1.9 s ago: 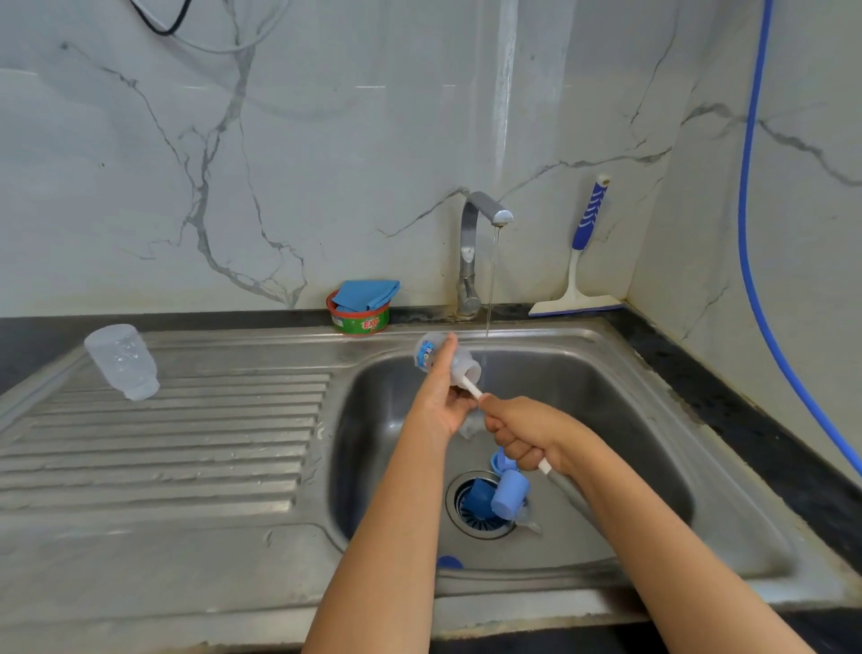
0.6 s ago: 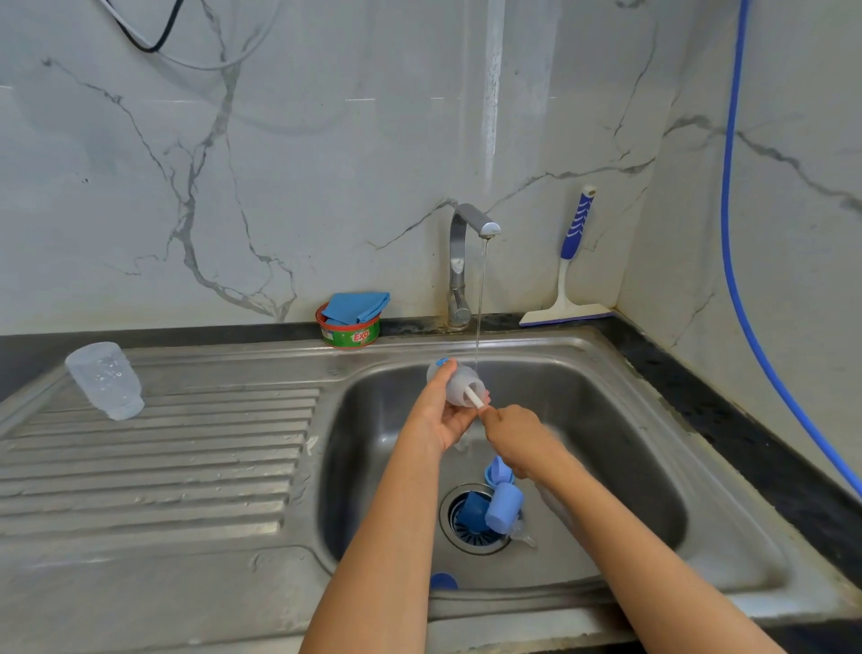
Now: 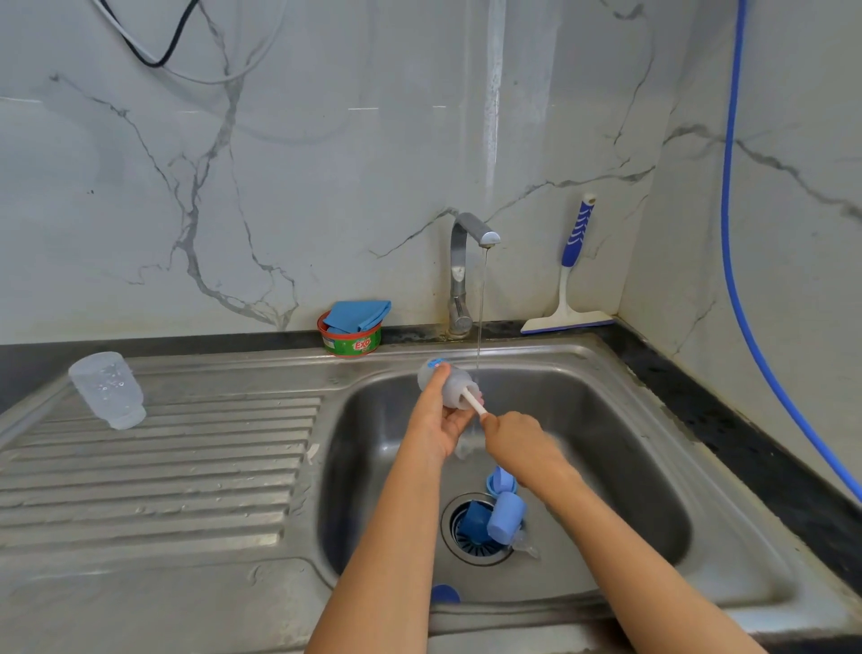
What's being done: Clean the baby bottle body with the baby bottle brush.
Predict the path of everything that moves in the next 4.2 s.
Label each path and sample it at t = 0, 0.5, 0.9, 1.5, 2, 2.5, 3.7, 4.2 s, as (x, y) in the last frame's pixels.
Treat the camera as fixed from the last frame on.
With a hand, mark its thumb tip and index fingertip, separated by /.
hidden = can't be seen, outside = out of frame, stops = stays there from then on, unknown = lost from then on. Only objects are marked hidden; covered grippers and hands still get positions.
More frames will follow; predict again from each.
clear baby bottle with blue printed label: (448, 383) (443, 384) (437, 382) (434, 367) (431, 358) (425, 376) (437, 373) (419, 370)
white and grey bottle brush: (509, 442) (513, 465) (512, 455) (515, 451) (518, 452) (525, 454) (523, 453) (537, 452)
left hand: (456, 365)/(458, 383) (456, 374)/(455, 388) (445, 366)/(439, 385) (435, 355)/(446, 362) (427, 342)/(447, 358) (430, 355)/(430, 386) (447, 367)/(443, 374) (435, 358)/(420, 371)
right hand: (494, 413)/(492, 440) (484, 438)/(497, 466) (491, 428)/(489, 426) (479, 406)/(501, 429) (473, 409)/(496, 438) (483, 416)/(496, 438) (488, 422)/(504, 451) (493, 421)/(505, 448)

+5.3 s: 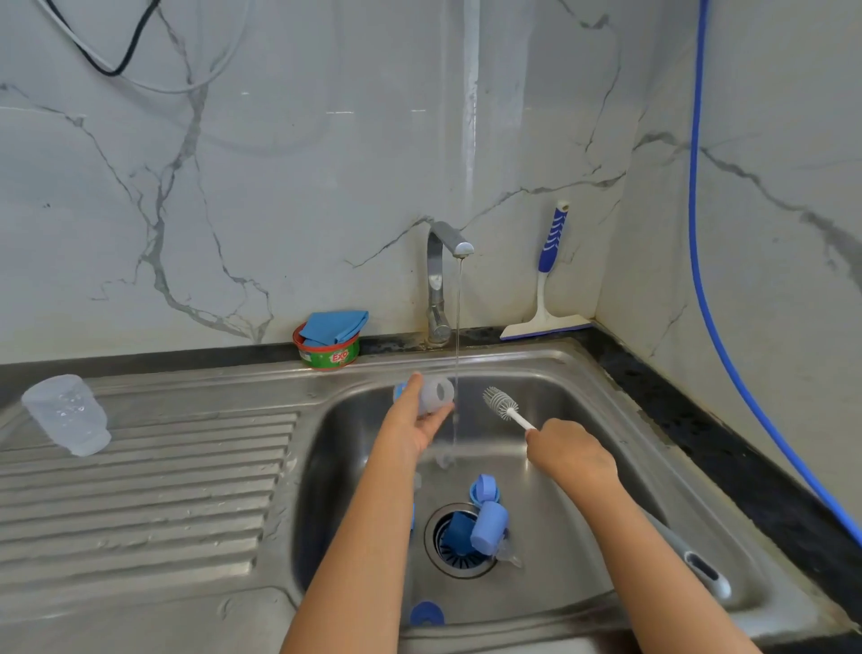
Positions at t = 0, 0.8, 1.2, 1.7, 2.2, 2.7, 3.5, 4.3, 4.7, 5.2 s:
clear baby bottle with blue printed label: (426, 394) (451, 373) (452, 388) (452, 373) (431, 373) (341, 380) (21, 455) (31, 449) (39, 466) (39, 466)
white and grey bottle brush: (572, 461) (573, 460) (573, 460) (573, 460) (555, 468) (496, 454) (293, 483) (329, 485) (365, 474) (502, 464)
left hand: (425, 373)/(424, 390) (443, 352)/(454, 372) (466, 395)/(443, 367) (443, 359)/(455, 384) (440, 371)/(409, 361) (351, 395)/(321, 365) (22, 466)/outside (46, 471)/outside (95, 478)/(2, 464) (405, 519)/(385, 502)
right hand: (537, 428)/(544, 442) (538, 424)/(546, 437) (538, 425)/(545, 438) (538, 432)/(543, 442) (515, 440)/(524, 457) (453, 426)/(466, 442) (243, 463)/(260, 486) (278, 463)/(297, 487) (321, 449)/(338, 468) (465, 439)/(477, 453)

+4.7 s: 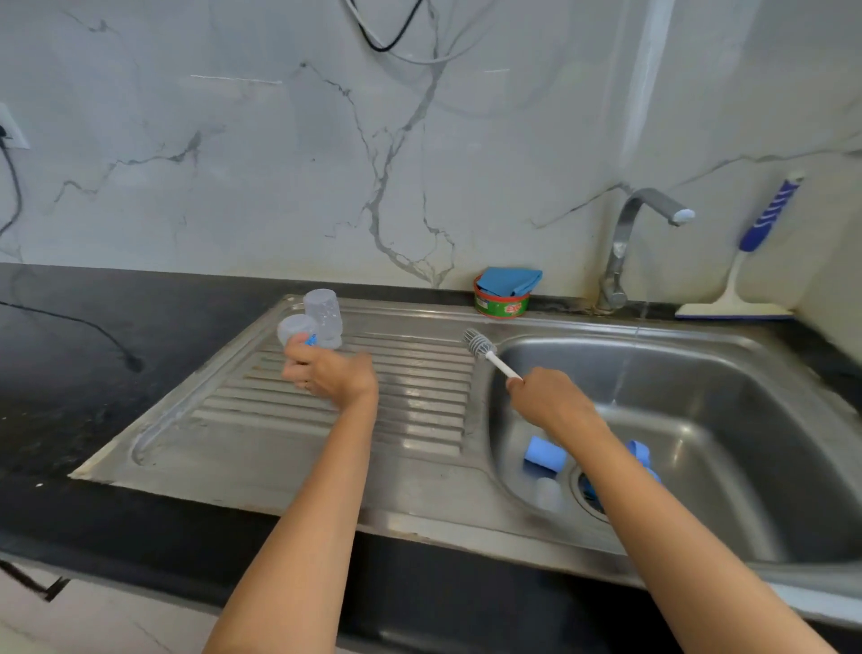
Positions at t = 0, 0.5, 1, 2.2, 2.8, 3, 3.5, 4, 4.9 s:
plain clear baby bottle: (544, 494) (544, 494) hidden (636, 344) (637, 351) (637, 343) (627, 361) (623, 373) (587, 378)
white and grey bottle brush: (551, 406) (683, 428) (709, 432) (742, 437) (741, 437) (742, 437) (741, 436) (740, 435) (708, 436)
left hand: (356, 363)/(308, 340) (573, 453)/(553, 437) (581, 501)/(545, 477) (617, 322)/(623, 337) (629, 329)/(632, 347) (628, 330)/(627, 339) (618, 359)/(623, 348) (635, 369)/(601, 365) (568, 353)/(572, 370)
right hand: (516, 377)/(525, 396) (647, 397)/(653, 413) (677, 399)/(679, 419) (722, 395)/(722, 414) (717, 394)/(717, 413) (719, 393)/(719, 413) (718, 392)/(719, 411) (717, 395)/(717, 416) (665, 400)/(680, 430)

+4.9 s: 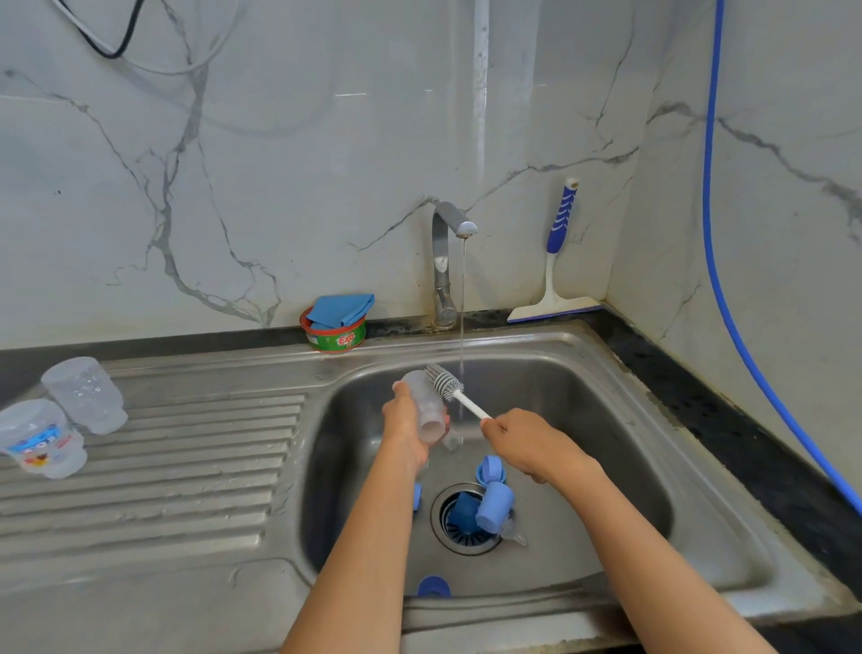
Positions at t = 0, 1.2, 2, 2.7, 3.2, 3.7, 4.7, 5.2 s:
plain clear baby bottle: (424, 405) (444, 393) (421, 385) (424, 374) (436, 376) (415, 379) (421, 380) (424, 383)
white and grey bottle brush: (528, 449) (526, 436) (518, 439) (518, 436) (513, 422) (530, 430) (520, 441) (516, 437)
left hand: (402, 381)/(414, 396) (437, 372)/(451, 387) (412, 357)/(436, 372) (420, 351)/(431, 364) (429, 362)/(447, 368) (433, 400)/(413, 364) (436, 399)/(414, 365) (432, 348)/(421, 359)
right hand: (487, 419)/(502, 448) (492, 404)/(500, 434) (477, 409)/(490, 439) (479, 402)/(491, 434) (481, 383)/(491, 417) (486, 399)/(500, 425) (486, 410)/(496, 436) (480, 404)/(491, 436)

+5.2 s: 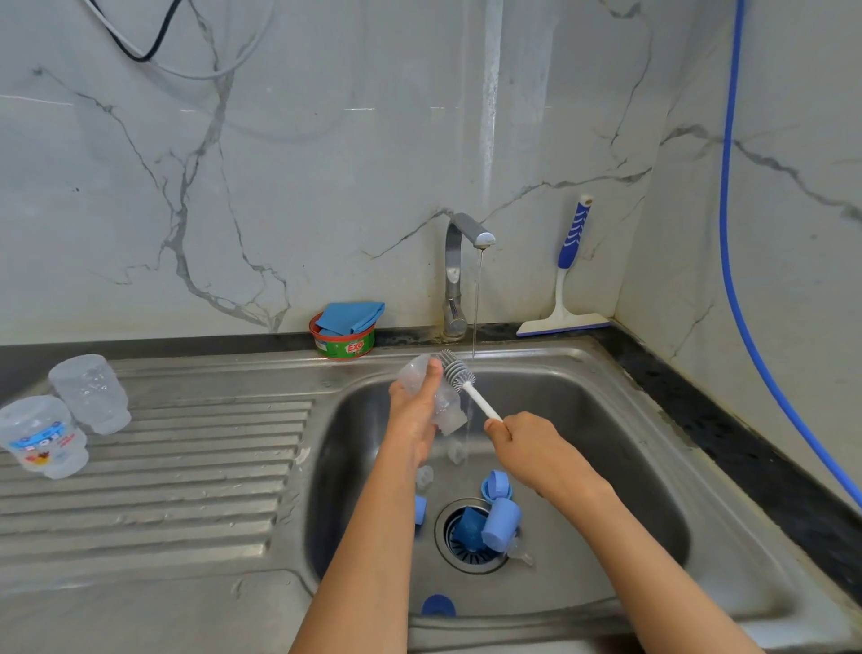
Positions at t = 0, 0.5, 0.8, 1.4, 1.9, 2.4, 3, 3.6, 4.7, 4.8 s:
plain clear baby bottle: (435, 394) (446, 394) (435, 395) (407, 398) (405, 382) (409, 374) (418, 372) (422, 373) (422, 374) (413, 375)
white and grey bottle brush: (529, 452) (532, 441) (531, 442) (520, 464) (524, 464) (519, 460) (517, 456) (518, 463) stops
left hand: (445, 358)/(431, 370) (433, 364)/(434, 369) (440, 369)/(429, 373) (389, 379)/(404, 393) (408, 358)/(407, 372) (424, 365)/(393, 365) (434, 370)/(401, 361) (435, 369)/(427, 366) (453, 368)/(429, 358) (443, 366)/(413, 359)
right hand: (493, 416)/(504, 450) (494, 407)/(505, 440) (492, 405)/(503, 437) (477, 432)/(494, 462) (487, 432)/(503, 460) (486, 427)/(498, 457) (486, 418)/(494, 449) (490, 425)/(500, 456) (500, 431)/(507, 456) (498, 435)/(504, 459)

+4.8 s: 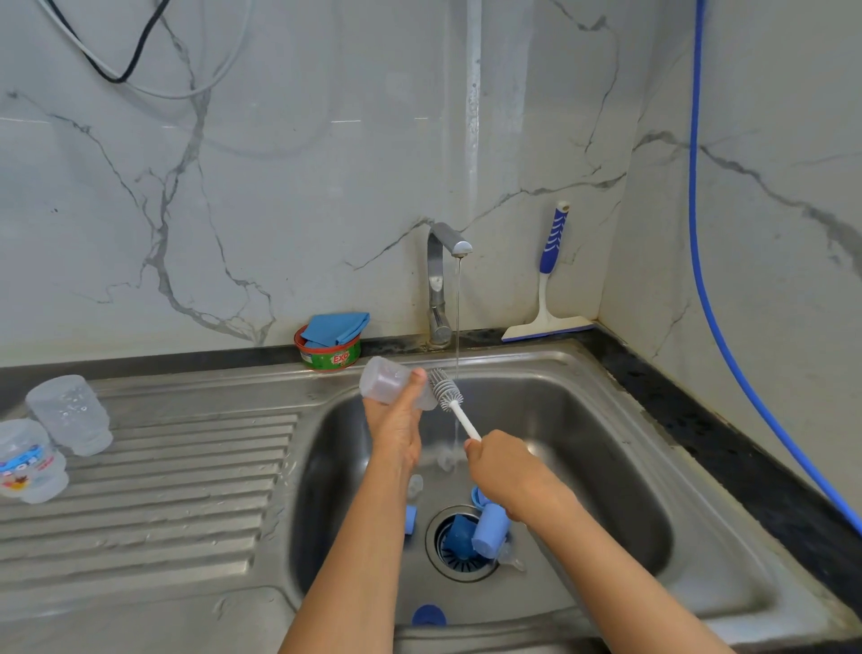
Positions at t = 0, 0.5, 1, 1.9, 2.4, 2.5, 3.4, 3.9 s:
left hand: (426, 374)/(397, 367) (428, 372)/(397, 367) (423, 379)/(399, 368) (411, 377)/(396, 373) (435, 370)/(410, 372) (417, 363)/(393, 373) (441, 383)/(420, 375) (441, 375)/(420, 374)
right hand: (481, 440)/(486, 465) (480, 440)/(480, 465) (469, 446)/(471, 462) (465, 451)/(468, 478) (475, 438)/(478, 460) (477, 441)/(479, 466) (487, 439)/(481, 453) (494, 443)/(488, 454)

